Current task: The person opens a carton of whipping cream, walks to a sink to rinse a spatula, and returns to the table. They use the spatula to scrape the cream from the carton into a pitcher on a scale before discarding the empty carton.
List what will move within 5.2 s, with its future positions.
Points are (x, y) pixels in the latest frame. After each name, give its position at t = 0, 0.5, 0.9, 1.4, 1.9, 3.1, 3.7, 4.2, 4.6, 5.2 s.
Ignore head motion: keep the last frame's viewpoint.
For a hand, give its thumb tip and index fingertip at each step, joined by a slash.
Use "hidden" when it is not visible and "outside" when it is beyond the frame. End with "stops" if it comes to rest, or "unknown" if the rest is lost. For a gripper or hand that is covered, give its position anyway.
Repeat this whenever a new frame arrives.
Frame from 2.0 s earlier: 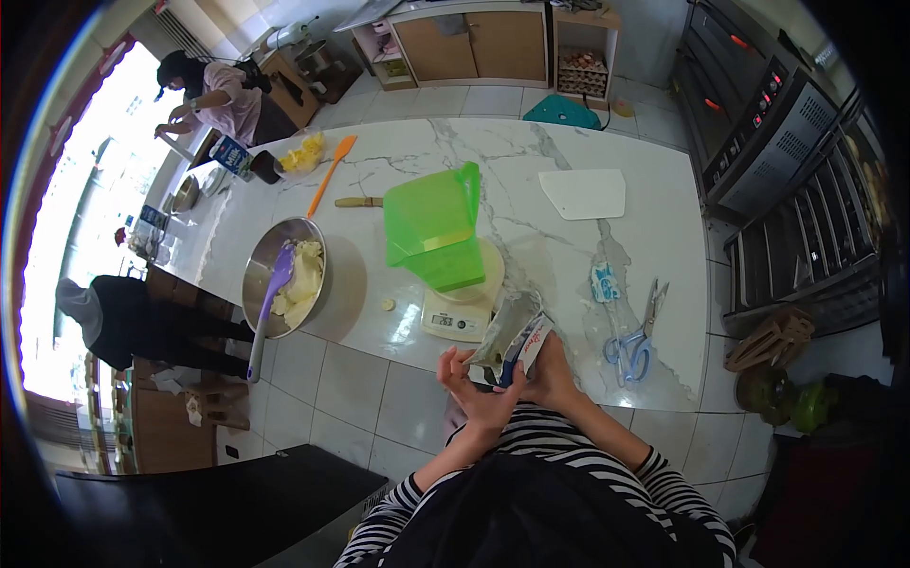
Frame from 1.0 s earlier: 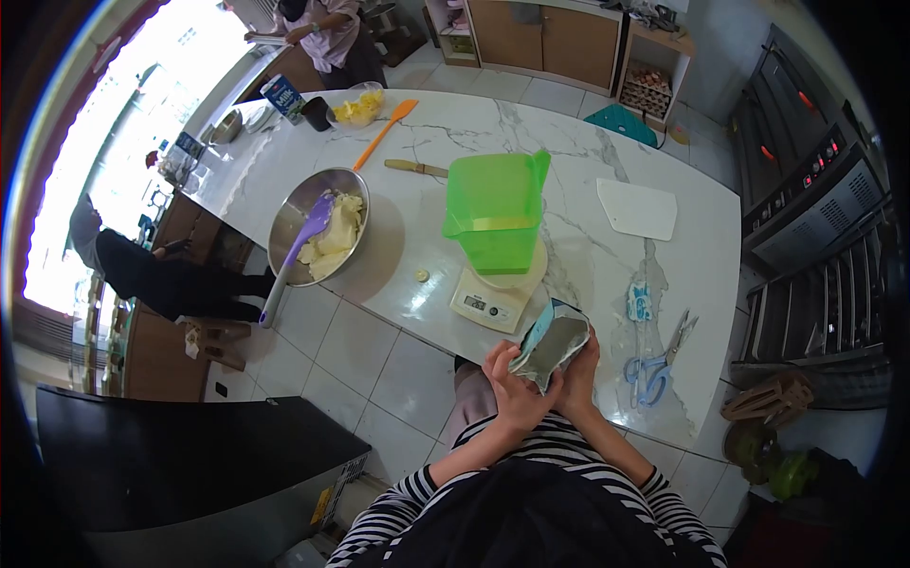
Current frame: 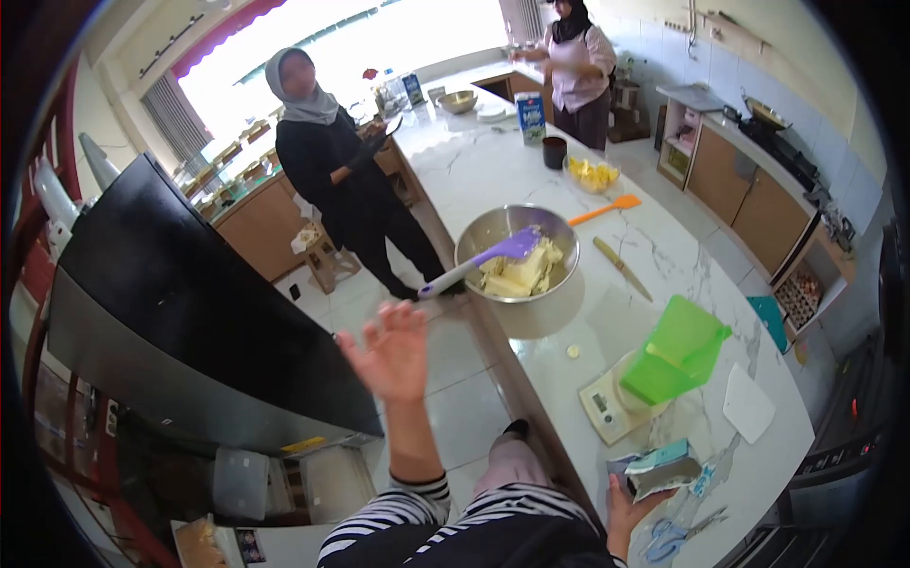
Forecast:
small round cream-colored cap: (573, 351) (573, 351) (573, 351) (573, 351) (573, 351) (573, 349) (549, 328) hidden hidden hidden
left hand: (345, 328)/(383, 311) (369, 333)/(392, 304) (445, 327)/(427, 295) (611, 417)/(614, 379) (597, 404)/(602, 384) (579, 356)/(579, 329) (553, 324)/(531, 273) (408, 232)/(380, 202) (434, 235)/(414, 190) (495, 234)/(502, 160)

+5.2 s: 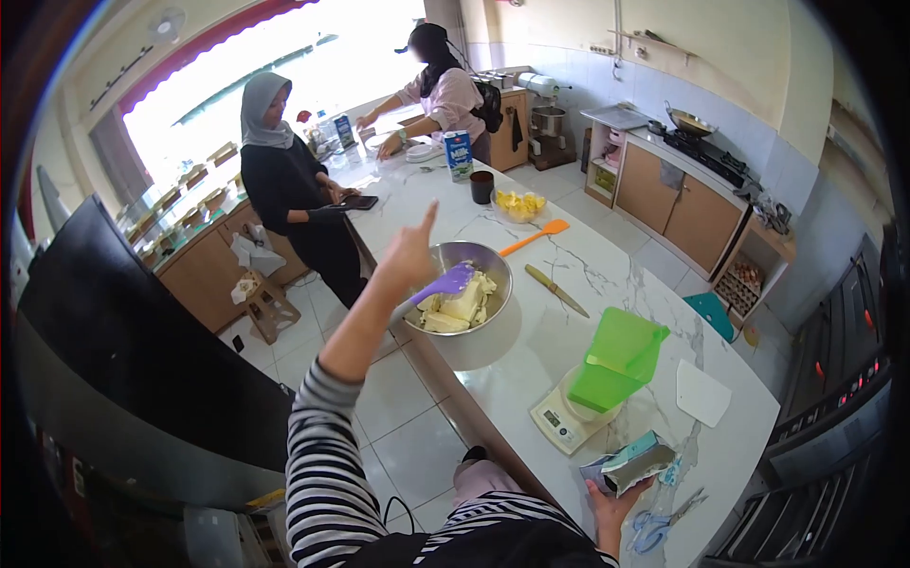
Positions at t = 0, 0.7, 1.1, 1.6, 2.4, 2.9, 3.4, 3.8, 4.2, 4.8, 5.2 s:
cut-open whipping cream carton: (633, 464) (630, 464) (629, 464) (639, 466) (632, 464) (635, 482) outside outside hidden hidden hidden
small round cream-colored cap: hidden (546, 428) (606, 445) (644, 455) (658, 462) (630, 492) hidden hidden hidden hidden hidden
left hand: (430, 272)/(432, 201) (547, 442)/(571, 369) (596, 461)/(627, 389) (631, 471)/(672, 412) (633, 468)/(679, 430) (569, 438)/(578, 420) (592, 462)/(609, 451) outside outside outside outside
right hand: (587, 483)/(652, 465) (587, 479)/(648, 462) (587, 479)/(651, 461) (590, 476)/(648, 457) (589, 481)/(648, 459) (592, 492)/(655, 485) outside outside unknown

